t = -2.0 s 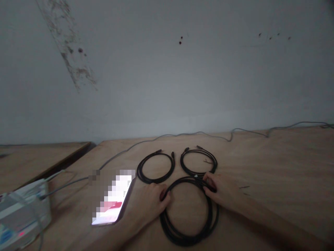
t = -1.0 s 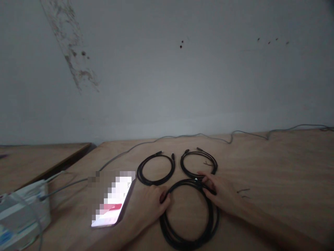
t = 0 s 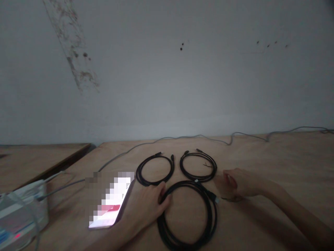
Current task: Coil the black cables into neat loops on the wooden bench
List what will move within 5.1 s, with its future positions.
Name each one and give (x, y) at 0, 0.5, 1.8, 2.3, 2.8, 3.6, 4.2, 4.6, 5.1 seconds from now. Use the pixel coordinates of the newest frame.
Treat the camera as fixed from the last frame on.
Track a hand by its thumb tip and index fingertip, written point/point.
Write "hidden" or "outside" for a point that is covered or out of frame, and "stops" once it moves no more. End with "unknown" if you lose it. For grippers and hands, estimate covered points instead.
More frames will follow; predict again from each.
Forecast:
thin black twist tie: hidden hidden hidden hidden hidden (197, 171) (193, 173) (191, 173) (189, 178)
left hand: (169, 195)/(162, 199) (169, 195)/(162, 199) (169, 193)/(162, 197) (168, 194)/(163, 197) (168, 194)/(163, 197) (171, 189)/(171, 189) stops
right hand: (225, 190)/(227, 187) (230, 187)/(227, 187) (236, 185)/(232, 186) (231, 191)/(231, 190) (223, 177)/(219, 171) (196, 163)/(197, 163) (190, 169)/(191, 169) (189, 169)/(189, 170) (187, 172)/(189, 172)

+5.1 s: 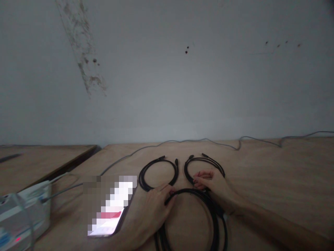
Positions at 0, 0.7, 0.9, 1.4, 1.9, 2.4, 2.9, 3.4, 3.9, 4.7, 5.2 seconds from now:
thin black twist tie: (194, 185) (192, 195) (192, 195) (193, 198) (193, 198) (194, 192) (192, 195) (192, 198) (191, 198) (191, 196) (191, 195)
right hand: (193, 178)/(195, 178) (193, 182)/(194, 182) (195, 184)/(193, 185) (193, 195)/(188, 192) (194, 194)/(188, 192) (193, 186)/(192, 192) (193, 186)/(191, 191) (192, 188)/(190, 191) (196, 201)/(185, 192) (194, 196)/(191, 198) (195, 195)/(190, 189)

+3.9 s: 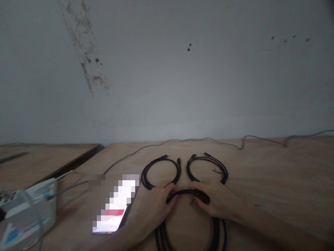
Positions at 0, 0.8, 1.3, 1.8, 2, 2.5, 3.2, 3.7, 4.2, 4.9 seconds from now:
right hand: (199, 200)/(187, 191) (197, 196)/(193, 197) (197, 195)/(192, 188) (197, 198)/(192, 194) (197, 197)/(192, 191) (195, 192)/(192, 192) (195, 191)/(191, 192) (196, 191)/(191, 190) (197, 189)/(191, 189) (197, 194)/(195, 196)

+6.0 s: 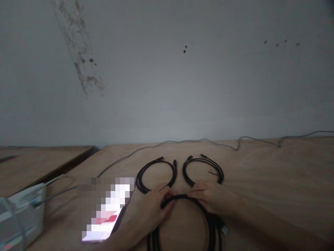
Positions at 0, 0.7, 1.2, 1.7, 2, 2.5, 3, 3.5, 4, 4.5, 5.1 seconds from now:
right hand: (197, 197)/(186, 199) (195, 194)/(190, 194) (199, 198)/(195, 198) (196, 197)/(198, 204) (196, 198)/(199, 204) (187, 194)/(194, 208) (191, 200)/(184, 204) (196, 199)/(185, 197) (198, 198)/(190, 196) (200, 194)/(191, 195) (196, 194)/(194, 197)

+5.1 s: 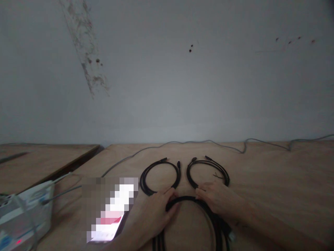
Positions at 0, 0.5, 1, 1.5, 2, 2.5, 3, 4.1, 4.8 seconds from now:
right hand: (200, 198)/(198, 201) (200, 198)/(201, 206) (200, 199)/(206, 204) (198, 198)/(196, 198) (201, 197)/(195, 201) (201, 198)/(197, 199) (201, 198)/(202, 203) (203, 198)/(206, 206) (201, 196)/(209, 201)

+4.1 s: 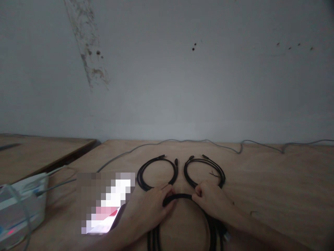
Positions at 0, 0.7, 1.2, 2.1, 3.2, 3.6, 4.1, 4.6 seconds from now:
large black cable coil: (185, 228) (186, 228) (184, 228) (195, 211) (200, 203) (203, 198) (206, 173) (205, 175)
small black cable coil: (158, 175) (158, 175) (158, 175) (158, 175) (158, 175) (158, 175) (157, 176) (159, 183)
left hand: (173, 202)/(174, 200) (172, 199)/(172, 198) (171, 196)/(172, 195) (173, 196)/(167, 205) (164, 196)/(169, 190) (162, 198)/(168, 188) (163, 197)/(168, 188) (168, 197)/(171, 196)

